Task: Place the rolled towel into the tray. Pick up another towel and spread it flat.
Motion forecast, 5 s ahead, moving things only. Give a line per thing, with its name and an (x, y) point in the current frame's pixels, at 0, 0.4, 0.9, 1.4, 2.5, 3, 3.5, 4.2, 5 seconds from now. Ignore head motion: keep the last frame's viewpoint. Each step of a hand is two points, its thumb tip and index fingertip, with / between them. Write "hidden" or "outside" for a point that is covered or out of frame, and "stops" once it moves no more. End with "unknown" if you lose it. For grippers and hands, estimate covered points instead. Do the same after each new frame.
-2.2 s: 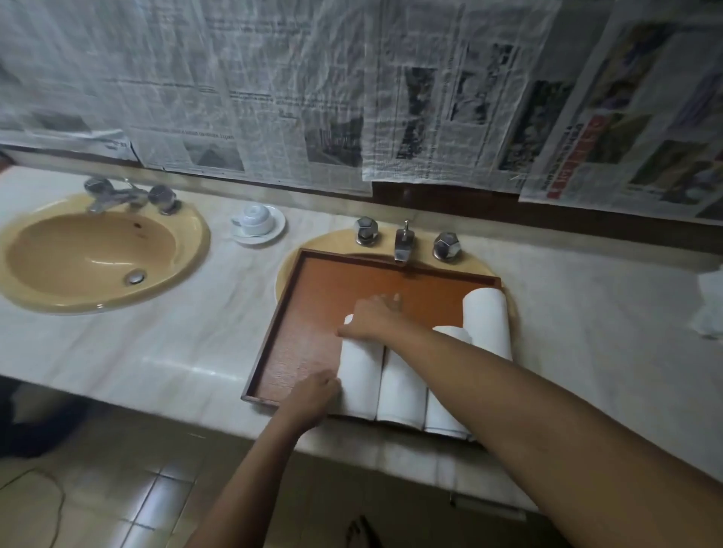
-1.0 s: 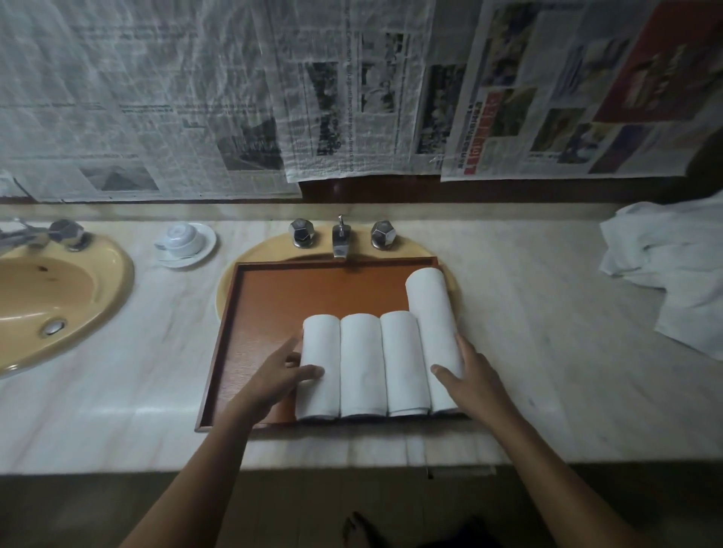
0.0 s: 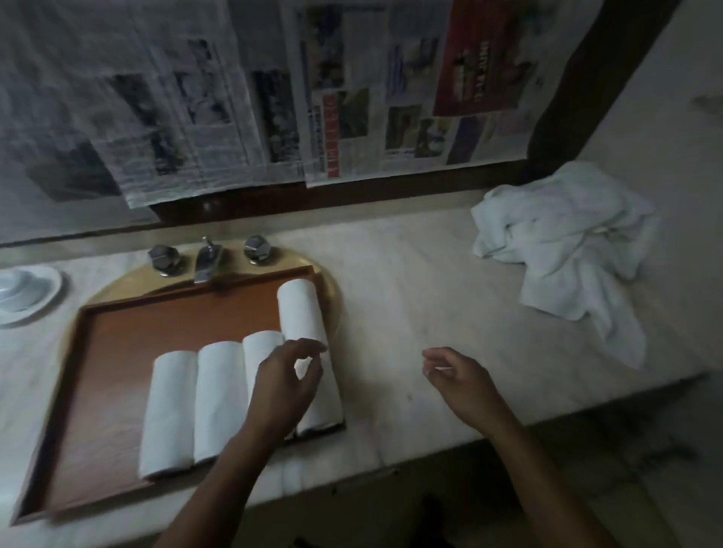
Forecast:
white hand towel with small label: (554, 211) (554, 211) (554, 211) (544, 223) (425, 329) (424, 350) (400, 364) (436, 352) (445, 489)
crumpled white towel: hidden hidden hidden hidden (504, 264) (489, 284) (466, 317) (577, 233) (577, 233)
left hand: (316, 360)/(326, 348) (458, 324)/(472, 320) (530, 288)/(547, 284) (512, 276)/(528, 271) unknown
right hand: (425, 369)/(420, 358) (554, 336)/(550, 325) (613, 221)/(632, 199) (609, 190)/(614, 189) (530, 307)/(519, 286) (532, 282)/(529, 275) (483, 323)/(482, 283) (528, 309)/(523, 265) (558, 422)/(540, 424)

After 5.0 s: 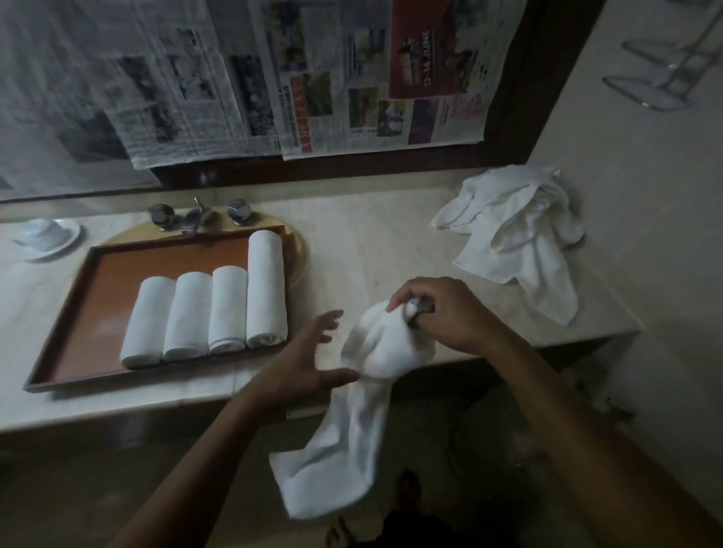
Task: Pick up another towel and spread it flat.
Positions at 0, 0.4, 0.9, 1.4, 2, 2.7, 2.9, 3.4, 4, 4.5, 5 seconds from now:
white hand towel with small label: (356, 401) (375, 352) (348, 373) (389, 380) (408, 329) (392, 288) (387, 281) (385, 290) (381, 303) stops
left hand: (357, 379)/(345, 316) (335, 331)/(326, 330) (290, 324)/(295, 313) (327, 366)/(324, 366) (341, 265)/(344, 265) (327, 180)/(323, 187) (323, 181)/(320, 188) (327, 205)/(319, 201) (362, 223)/(354, 206) (378, 264)/(369, 247) (386, 304)/(376, 285)
right hand: (416, 317)/(392, 310) (402, 318)/(401, 293) (480, 314)/(465, 300) (494, 335)/(493, 335) (489, 242)/(493, 244) (442, 166)/(448, 170) (429, 169)/(433, 171) (415, 192)/(425, 182) (392, 218)/(397, 206) (391, 264)/(390, 247) (418, 298)/(414, 278)

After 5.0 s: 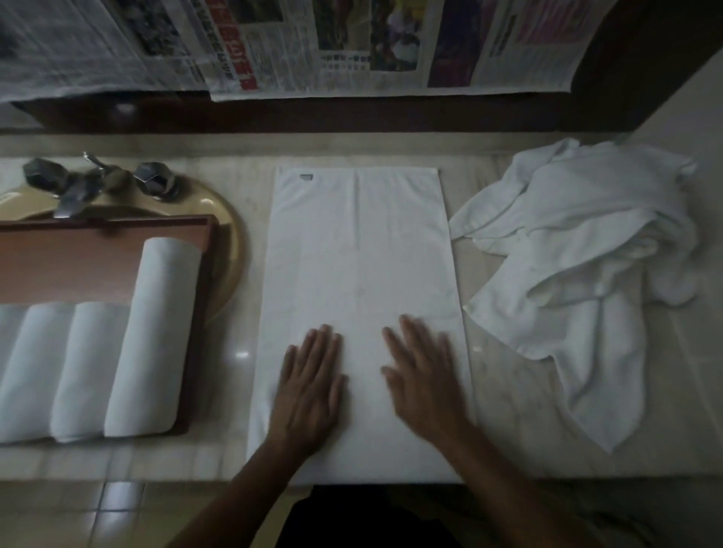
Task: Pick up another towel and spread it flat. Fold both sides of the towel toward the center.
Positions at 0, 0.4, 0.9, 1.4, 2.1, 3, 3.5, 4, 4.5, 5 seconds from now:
white hand towel with small label: (360, 322) (360, 322) (360, 322) (360, 322) (345, 333) (365, 339) (354, 341) (352, 343) (347, 340) (346, 338)
left hand: (337, 376)/(331, 338) (342, 404)/(332, 360) (319, 421)/(310, 374) (344, 409)/(334, 372) (460, 347)/(440, 342) (360, 315)/(367, 326) (284, 329)/(279, 344) (282, 333)/(271, 339) (284, 330)/(274, 337) (270, 325)/(267, 331)
right hand: (390, 367)/(392, 331) (379, 401)/(387, 357) (393, 394)/(404, 354) (407, 349)/(415, 326) (425, 188)/(436, 182) (359, 150)/(364, 153) (293, 186)/(305, 188) (310, 178)/(320, 174) (339, 185)/(340, 169) (308, 186)/(310, 175)

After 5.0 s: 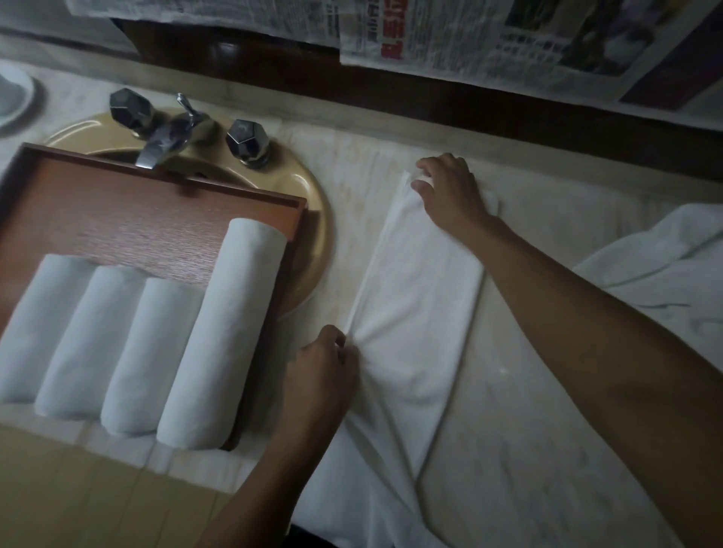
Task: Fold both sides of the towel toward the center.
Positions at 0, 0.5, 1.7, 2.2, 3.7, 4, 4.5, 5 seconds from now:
white hand towel with small label: (401, 350) (405, 346) (407, 337) (406, 335) (406, 349) (400, 354) (407, 350) (410, 351)
left hand: (350, 342)/(345, 347) (354, 324)/(351, 328) (370, 351)/(366, 366) (350, 346)/(337, 360) (339, 420)/(326, 428) (337, 421)/(319, 434) (353, 487)/(381, 443) (339, 470)/(306, 496)
right hand: (416, 183)/(419, 170) (410, 181)/(415, 175) (408, 202)/(406, 176) (398, 229)/(398, 206) (385, 273)/(385, 237) (379, 294)/(380, 257) (387, 289)/(384, 256) (389, 287)/(389, 254)

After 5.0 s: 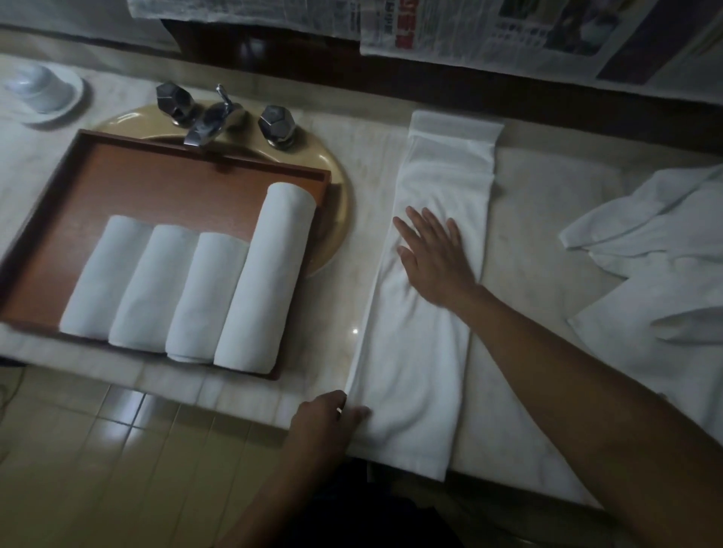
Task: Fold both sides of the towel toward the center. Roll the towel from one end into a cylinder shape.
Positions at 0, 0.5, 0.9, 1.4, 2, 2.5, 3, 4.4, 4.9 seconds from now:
white hand towel with small label: (424, 305) (430, 292) (436, 294) (436, 294) (440, 298) (442, 303) stops
left hand: (367, 402)/(340, 423) (373, 407)/(341, 413) (389, 406)/(359, 402) (403, 398)/(393, 346) (376, 473)/(400, 443) (368, 455)/(375, 441) (371, 439)/(370, 433) (363, 428)/(359, 426) (357, 451)/(379, 437)
right hand: (403, 249)/(402, 222) (393, 321)/(395, 286) (423, 372)/(429, 333) (478, 398)/(499, 362) (455, 488)/(446, 442) (460, 473)/(454, 457) (460, 455)/(464, 454) (459, 451)/(458, 441) (454, 471)/(439, 438)

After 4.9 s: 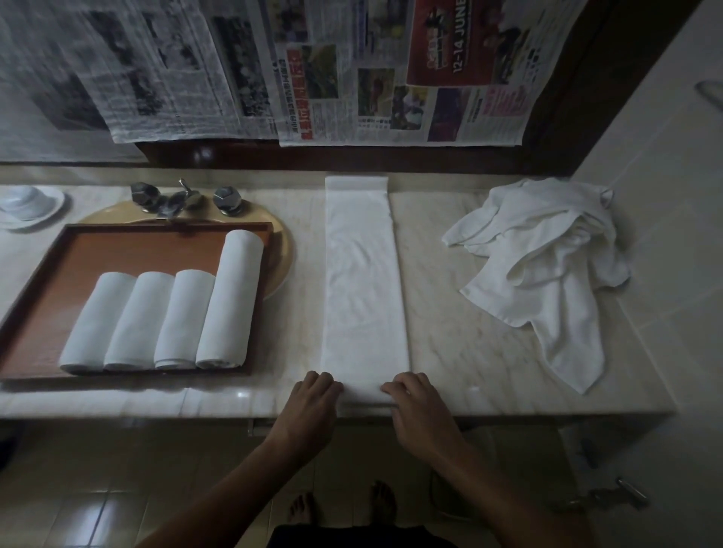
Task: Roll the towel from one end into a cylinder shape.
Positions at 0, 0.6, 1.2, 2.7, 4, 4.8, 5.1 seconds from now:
white hand towel with small label: (364, 294) (364, 294) (363, 292) (361, 294) (362, 300) (362, 315) (361, 315)
left hand: (323, 416)/(338, 400) (324, 395)/(326, 386) (325, 399)/(341, 384) (346, 413)/(352, 371) (330, 369)/(323, 359) (330, 406)/(338, 379) (329, 403)/(332, 377)
right hand: (399, 410)/(383, 388) (402, 388)/(398, 380) (394, 397)/(383, 382) (385, 398)/(374, 371) (383, 404)/(371, 366) (390, 404)/(380, 377) (388, 394)/(389, 370)

